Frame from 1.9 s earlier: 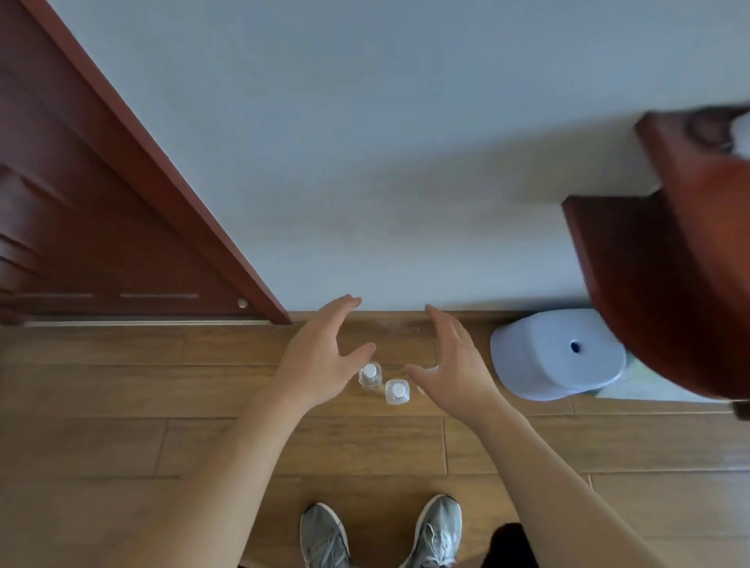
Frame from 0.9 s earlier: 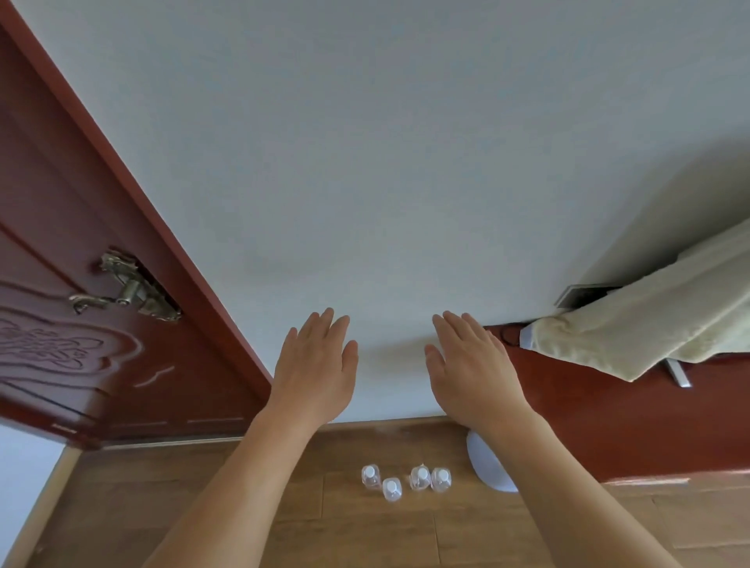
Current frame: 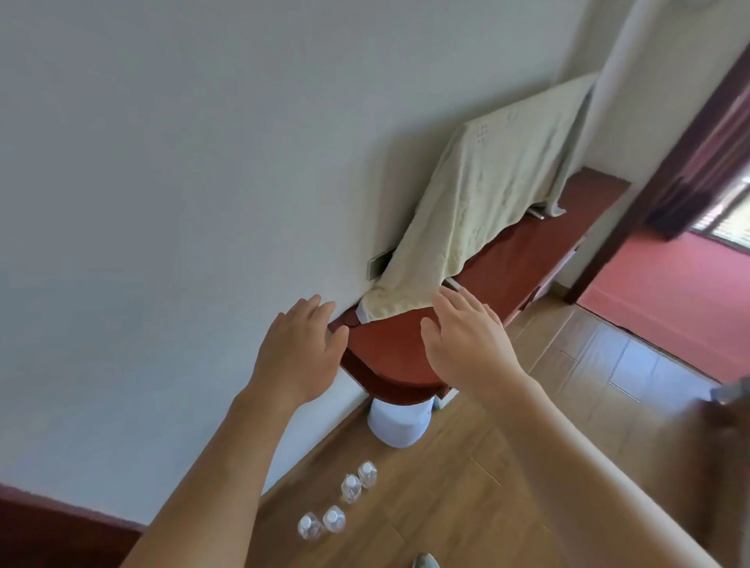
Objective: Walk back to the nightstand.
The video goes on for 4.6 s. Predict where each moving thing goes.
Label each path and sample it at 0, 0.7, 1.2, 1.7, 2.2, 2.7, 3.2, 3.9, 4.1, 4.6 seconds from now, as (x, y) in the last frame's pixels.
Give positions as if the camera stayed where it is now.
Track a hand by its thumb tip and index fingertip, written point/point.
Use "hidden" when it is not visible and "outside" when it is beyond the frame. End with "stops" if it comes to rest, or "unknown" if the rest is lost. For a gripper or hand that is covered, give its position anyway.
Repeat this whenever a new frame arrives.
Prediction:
left hand: (340, 323)/(331, 299) outside unknown
right hand: (429, 316)/(428, 301) outside unknown

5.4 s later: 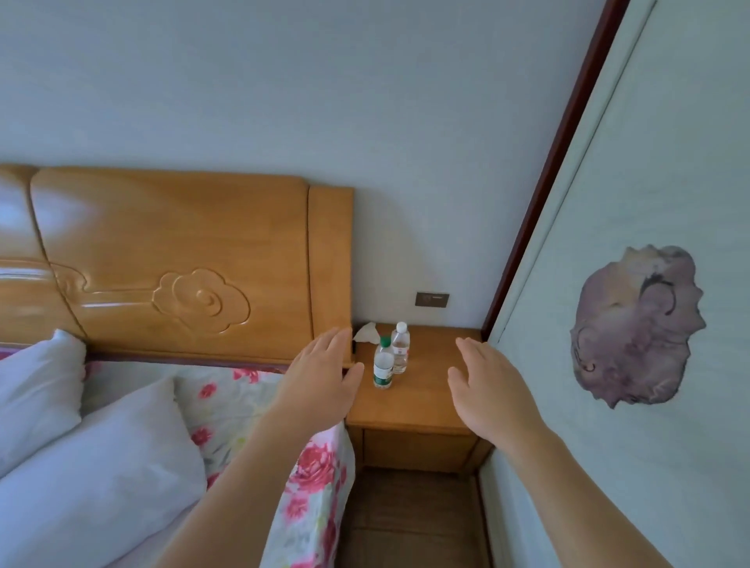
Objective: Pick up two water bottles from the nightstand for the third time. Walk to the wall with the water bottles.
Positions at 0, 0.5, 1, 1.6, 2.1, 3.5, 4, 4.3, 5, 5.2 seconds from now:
green-capped water bottle: (383, 363) (383, 363) (383, 363) (384, 359) (376, 319) outside hidden hidden hidden hidden
white-capped water bottle with red label: (400, 349) (400, 349) (400, 349) (401, 343) (406, 309) (115, 392) outside hidden hidden hidden
left hand: (362, 358)/(349, 320) (390, 304)/(375, 278) (393, 336)/(375, 307) (388, 362)/(387, 344) (384, 323)/(378, 304) (27, 463)/outside unknown
right hand: (451, 361)/(458, 330) (430, 303)/(438, 282) (406, 319)/(415, 295) (395, 344)/(397, 327) (399, 314)/(401, 294) (117, 417)/(66, 371) outside unknown

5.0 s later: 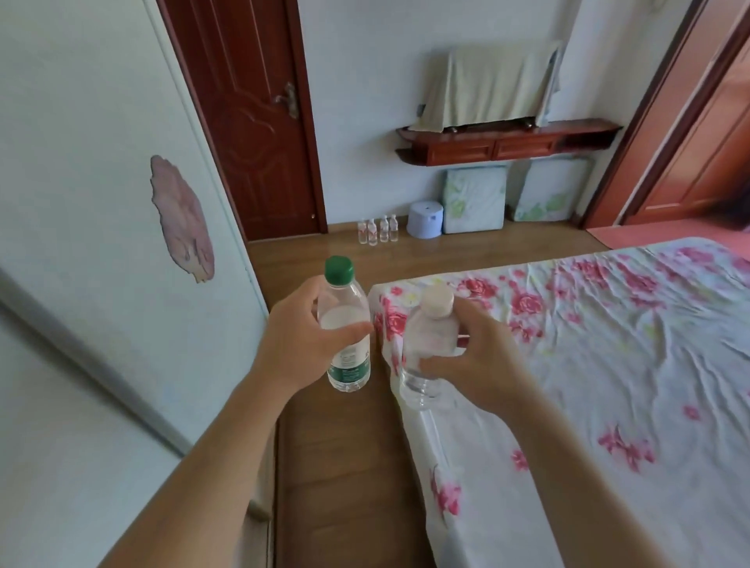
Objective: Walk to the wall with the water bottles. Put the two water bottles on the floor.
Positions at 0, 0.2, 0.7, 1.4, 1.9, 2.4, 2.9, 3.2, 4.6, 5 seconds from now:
green-capped water bottle: (345, 327) (332, 290) (320, 200) (290, 143) (301, 121) (299, 107) (312, 99) (322, 103) (333, 210) (334, 221)
white-capped water bottle with red label: (428, 345) (404, 301) (372, 201) (326, 152) (328, 123) (323, 114) (331, 106) (339, 107) (344, 214) (344, 224)
left hand: (373, 321)/(348, 288) (355, 282)/(334, 258) (336, 195)/(319, 179) (301, 142)/(291, 127) (310, 119)/(302, 109) (306, 106)/(299, 99) (318, 97)/(313, 93) (328, 102)/(322, 99) (338, 210)/(333, 206) (339, 223)/(334, 217)
right hand: (413, 362)/(426, 305) (390, 313)/(401, 261) (365, 206)/(366, 176) (318, 154)/(323, 136) (324, 124)/(327, 110) (319, 115)/(321, 103) (329, 108)/(331, 97) (337, 108)/(338, 101) (344, 215)/(343, 210) (344, 225)/(343, 220)

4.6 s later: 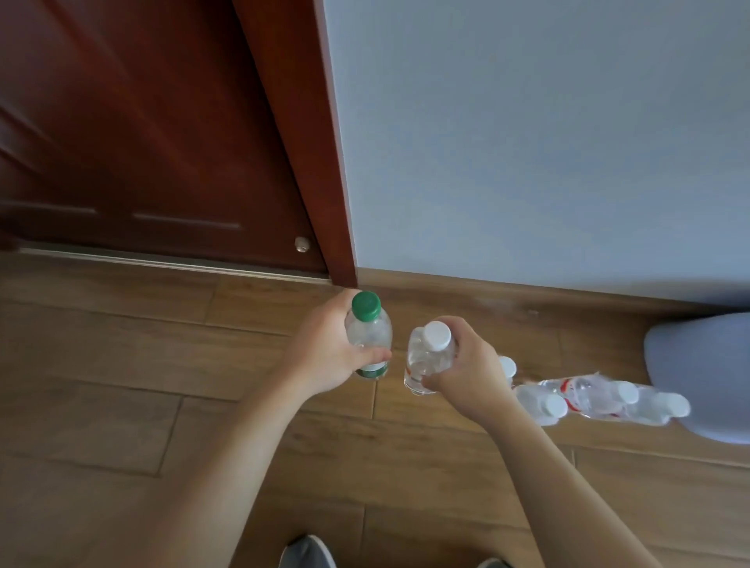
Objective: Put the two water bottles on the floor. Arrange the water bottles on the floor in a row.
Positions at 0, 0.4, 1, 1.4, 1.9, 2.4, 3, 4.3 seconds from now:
green-capped water bottle: (369, 336) (371, 343) (377, 361) (377, 361) (378, 376) (378, 371) (367, 372) (377, 367)
white-capped water bottle with red label: (429, 357) (414, 360) (415, 367) (415, 370) (416, 383) (417, 379) (417, 372) (411, 374)
left hand: (395, 353)/(377, 306) (389, 363)/(376, 324) (392, 379)/(385, 348) (393, 378)/(375, 324) (378, 372)/(394, 331) (383, 359)/(394, 345) (356, 356)/(377, 357) (385, 356)/(393, 340)
right hand: (426, 377)/(431, 326) (411, 376)/(416, 336) (413, 381)/(415, 344) (413, 381)/(418, 331) (425, 376)/(390, 338) (422, 364)/(407, 357) (409, 347)/(409, 327) (403, 354)/(420, 337)

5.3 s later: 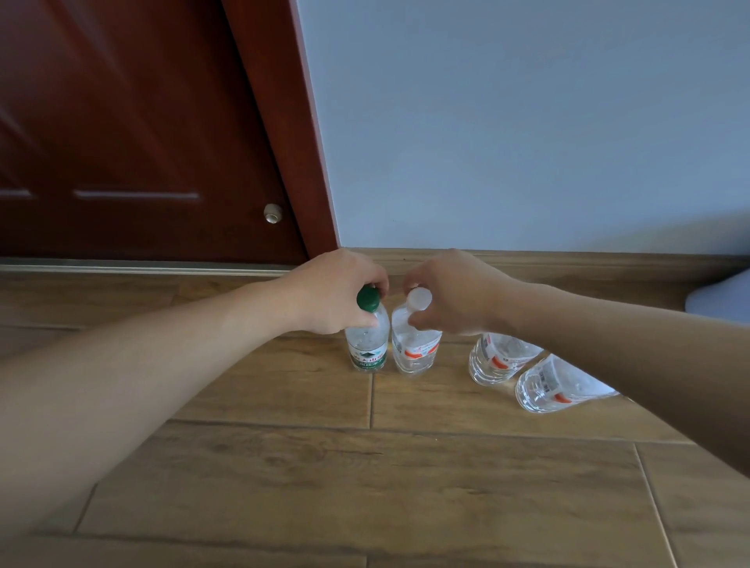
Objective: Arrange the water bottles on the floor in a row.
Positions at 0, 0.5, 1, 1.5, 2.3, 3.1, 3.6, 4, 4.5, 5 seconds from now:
green-capped water bottle: (368, 330) (368, 330) (365, 318) (355, 265) (348, 242) (361, 246) stops
white-capped water bottle with red label: (416, 333) (421, 334) (415, 317) (397, 265) (384, 242) (396, 244) stops
white-capped water bottle with red label: (504, 354) (504, 354) (504, 354) (504, 354) (504, 354) (504, 354) (504, 354) (504, 354) (507, 347) (483, 339)
white-capped water bottle with red label: (562, 382) (562, 382) (562, 382) (562, 382) (562, 382) (562, 382) (562, 382) (562, 382) (568, 379) (550, 353)
left hand: (378, 317)/(386, 296) (376, 316)/(386, 298) (363, 295)/(379, 276) (350, 243)/(364, 222) (342, 222)/(355, 199) (342, 228)/(350, 189) (386, 240)/(389, 184) (546, 321)/(548, 266) (542, 330)/(551, 314) (514, 320)/(523, 304)
right hand: (409, 311)/(403, 290) (412, 315)/(419, 301) (424, 294)/(408, 278) (405, 245)/(396, 228) (384, 227)/(385, 212) (388, 232)/(385, 198) (438, 239)/(439, 197) (560, 286)/(549, 252) (612, 383)/(579, 349) (589, 338)/(567, 315)

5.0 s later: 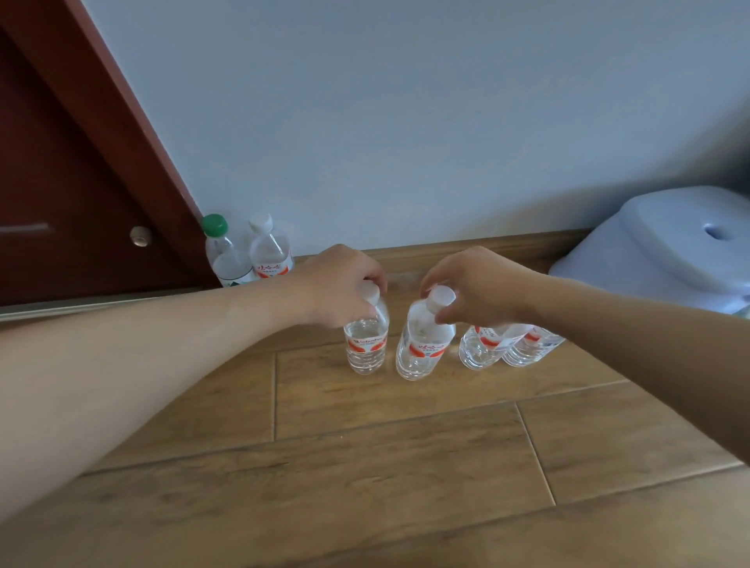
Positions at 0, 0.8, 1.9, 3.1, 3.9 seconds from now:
white-capped water bottle with red label: (366, 331) (336, 326) (335, 326) (341, 324) (314, 267)
white-capped water bottle with red label: (425, 334) (391, 326) (388, 324) (383, 321) (352, 262)
left hand: (373, 308)/(383, 292) (352, 303)/(340, 285) (351, 301)/(337, 287) (341, 303)/(345, 288) (308, 233)/(319, 217)
right hand: (436, 313)/(419, 296) (391, 302)/(376, 293) (387, 301)/(369, 288) (382, 296)/(364, 289) (352, 233)/(334, 220)

